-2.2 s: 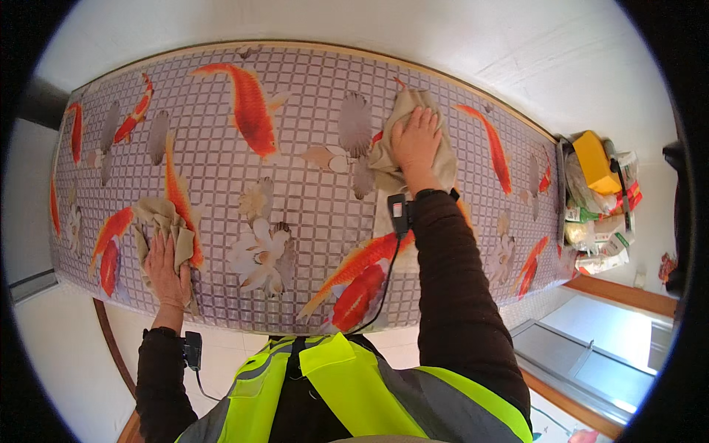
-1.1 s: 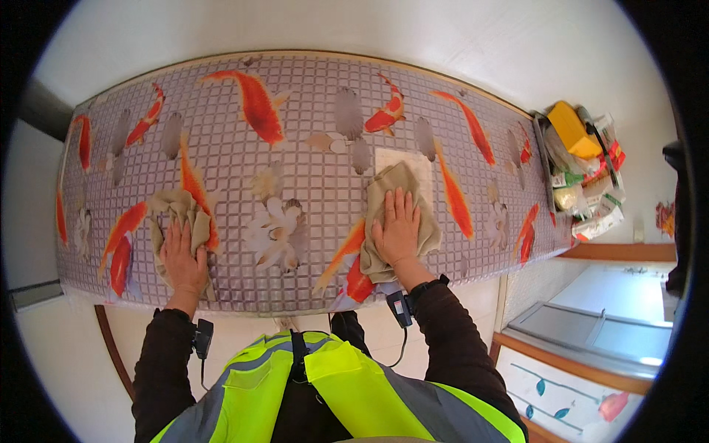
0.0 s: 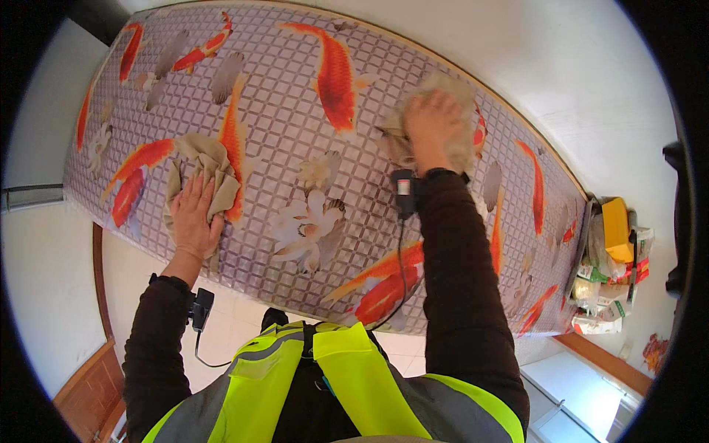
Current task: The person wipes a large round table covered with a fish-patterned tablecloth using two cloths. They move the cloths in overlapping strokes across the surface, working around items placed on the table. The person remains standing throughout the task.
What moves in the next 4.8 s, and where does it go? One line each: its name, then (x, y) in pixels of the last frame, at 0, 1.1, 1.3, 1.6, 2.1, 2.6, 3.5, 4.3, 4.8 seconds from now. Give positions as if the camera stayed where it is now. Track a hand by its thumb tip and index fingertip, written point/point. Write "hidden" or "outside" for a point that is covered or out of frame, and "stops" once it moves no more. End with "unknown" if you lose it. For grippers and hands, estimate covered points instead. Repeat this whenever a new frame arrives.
beige cleaning cloth: (203, 177) (201, 174) (200, 170) (224, 210) (410, 256) (263, 138) (303, 253) (333, 219) (286, 202)
beige cleaning cloth: (430, 122) (476, 298) (475, 297) (472, 296) (473, 297) (475, 297) (485, 292) (482, 293) (479, 293)
left hand: (216, 213)/(210, 179) (212, 196)/(206, 168) (209, 194)/(205, 166) (244, 233)/(232, 206) (406, 282)/(430, 263) (267, 153)/(263, 125) (296, 284)/(313, 258) (364, 260)/(364, 228) (287, 211)/(283, 180)
right hand: (419, 100)/(442, 90) (479, 284)/(498, 280) (479, 282)/(498, 279) (478, 282)/(498, 278) (478, 282)/(498, 278) (479, 283)/(499, 279) (486, 278)/(504, 274) stops

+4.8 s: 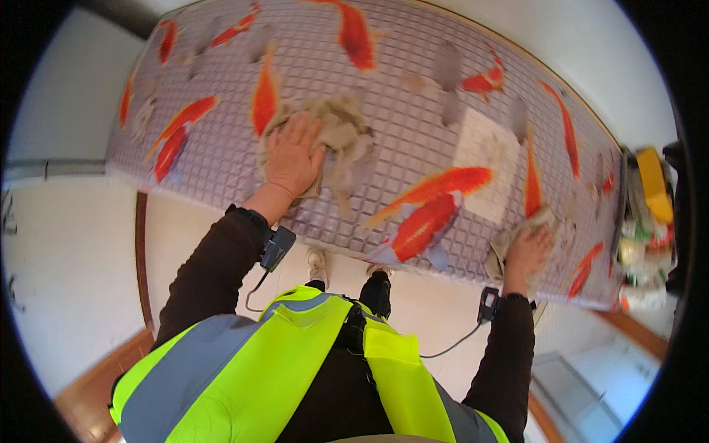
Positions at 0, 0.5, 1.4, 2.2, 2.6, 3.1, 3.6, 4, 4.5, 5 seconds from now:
beige cleaning cloth: (319, 141) (336, 115) (331, 105) (325, 108) (315, 104) (306, 109) (317, 106) (318, 105) (352, 146) (503, 184)
beige cleaning cloth: (523, 245) (523, 240) (558, 251) (533, 275) (553, 278) (569, 282) (546, 276) (546, 267) (567, 249) (570, 239)
left hand: (320, 149)/(316, 121) (338, 118)/(326, 93) (330, 113)/(321, 91) (325, 112)/(318, 91) (316, 112)/(310, 90) (306, 111)/(301, 89) (314, 113)/(310, 91) (315, 113)/(308, 91) (353, 178)/(358, 148) (499, 209)/(511, 182)
right hand: (527, 230)/(545, 225) (523, 220)/(545, 217) (561, 233)/(574, 234) (534, 263)/(551, 266) (555, 269)/(569, 272) (576, 272)/(585, 275) (545, 265)/(560, 265) (541, 252)/(560, 246) (566, 229)/(581, 225) (566, 223)/(581, 212)

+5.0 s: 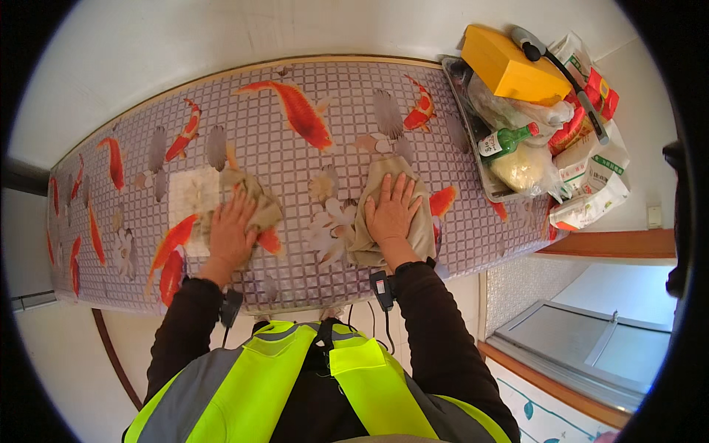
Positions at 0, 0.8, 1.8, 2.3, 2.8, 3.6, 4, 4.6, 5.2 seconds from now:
beige cleaning cloth: (239, 210) (226, 188) (223, 187) (222, 185) (223, 189) (222, 183) (225, 181) (224, 180) (206, 188)
beige cleaning cloth: (390, 210) (404, 117) (427, 107) (429, 173) (440, 133) (458, 212) (434, 252) (468, 236) (504, 225)
left hand: (251, 233)/(250, 203) (238, 201)/(229, 175) (231, 204)/(224, 179) (229, 201)/(223, 176) (232, 204)/(226, 177) (227, 193)/(222, 169) (232, 189)/(225, 167) (227, 191)/(225, 169) (209, 194)/(206, 176)
right hand: (371, 198)/(390, 173) (390, 99)/(407, 89) (419, 95)/(431, 83) (416, 174)/(429, 151) (429, 121)/(440, 103) (450, 205)/(468, 188) (422, 250)/(448, 235) (468, 220)/(490, 219) (508, 205)/(523, 204)

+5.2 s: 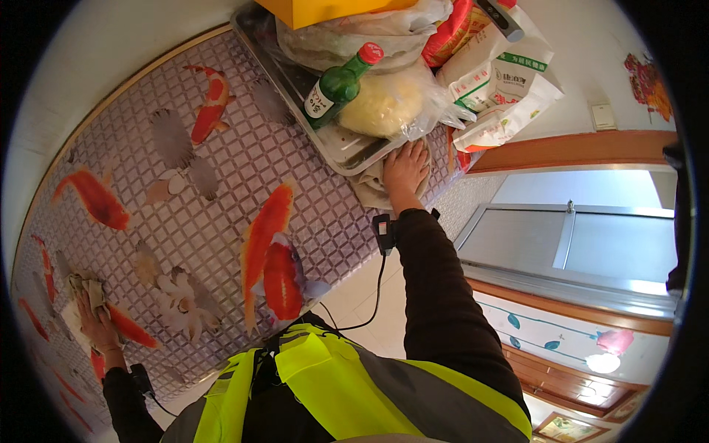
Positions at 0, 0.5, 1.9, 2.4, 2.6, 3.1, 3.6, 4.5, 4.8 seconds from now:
beige cleaning cloth: (90, 301) (87, 302) (148, 270) (146, 260) (150, 247) (183, 316) (209, 279) (165, 175) (200, 244)
beige cleaning cloth: (395, 175) (410, 162) (411, 166) (394, 183) (354, 220) (244, 294) (270, 243) (289, 225) (295, 219)
left hand: (94, 306)/(83, 291) (93, 307)/(81, 290) (164, 280)/(145, 257) (164, 270)/(147, 247) (168, 264)/(151, 242) (200, 348)/(197, 327) (222, 298)/(226, 270) (194, 193)/(169, 172) (223, 315)/(207, 288)
right hand: (392, 150)/(413, 140) (407, 137)/(425, 127) (402, 147)/(424, 135) (381, 174)/(404, 160) (335, 220)/(357, 196) (220, 317)/(215, 283) (249, 256)/(250, 222) unknown

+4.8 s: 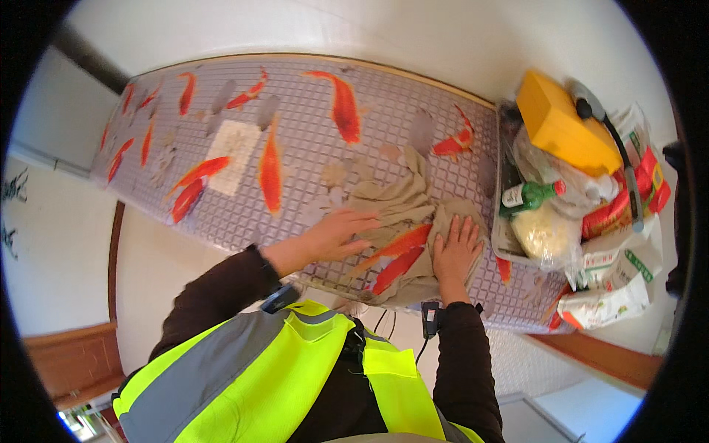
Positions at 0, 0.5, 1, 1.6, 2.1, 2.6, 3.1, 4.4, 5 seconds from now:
beige cleaning cloth: (385, 202) (397, 196) (397, 196) (395, 201) (374, 184) (274, 178) (286, 149) (307, 201) (308, 198)
beige cleaning cloth: (448, 250) (434, 259) (420, 267) (433, 263) (435, 263) (437, 263) (438, 263) stops
left hand: (360, 246)/(371, 223) (236, 351)/(233, 340) (219, 266)/(221, 246) (403, 237)/(422, 218) (363, 194)/(374, 170) (281, 207)/(279, 174) (321, 144)/(298, 124) (318, 208)/(305, 177) (308, 187)/(296, 175)

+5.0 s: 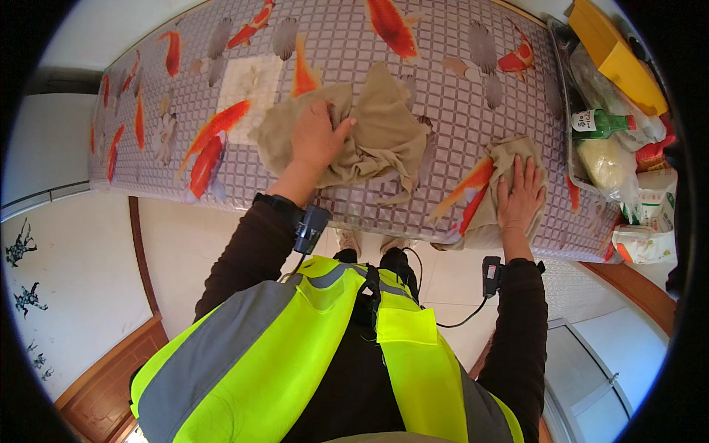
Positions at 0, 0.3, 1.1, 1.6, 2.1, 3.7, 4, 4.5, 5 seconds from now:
beige cleaning cloth: (346, 133) (346, 135) (365, 130) (259, 156) (365, 135) (237, 151) (240, 154) stops
beige cleaning cloth: (510, 192) (510, 192) (510, 193) (509, 192) (507, 192) (520, 188) (518, 195) (502, 192) (446, 169)
left hand: (348, 119)/(327, 108) (334, 106)/(324, 100) (400, 167)/(409, 129) (271, 164)/(263, 136) (401, 156)/(388, 120) (252, 148)/(238, 130) (256, 148)/(241, 130) unknown

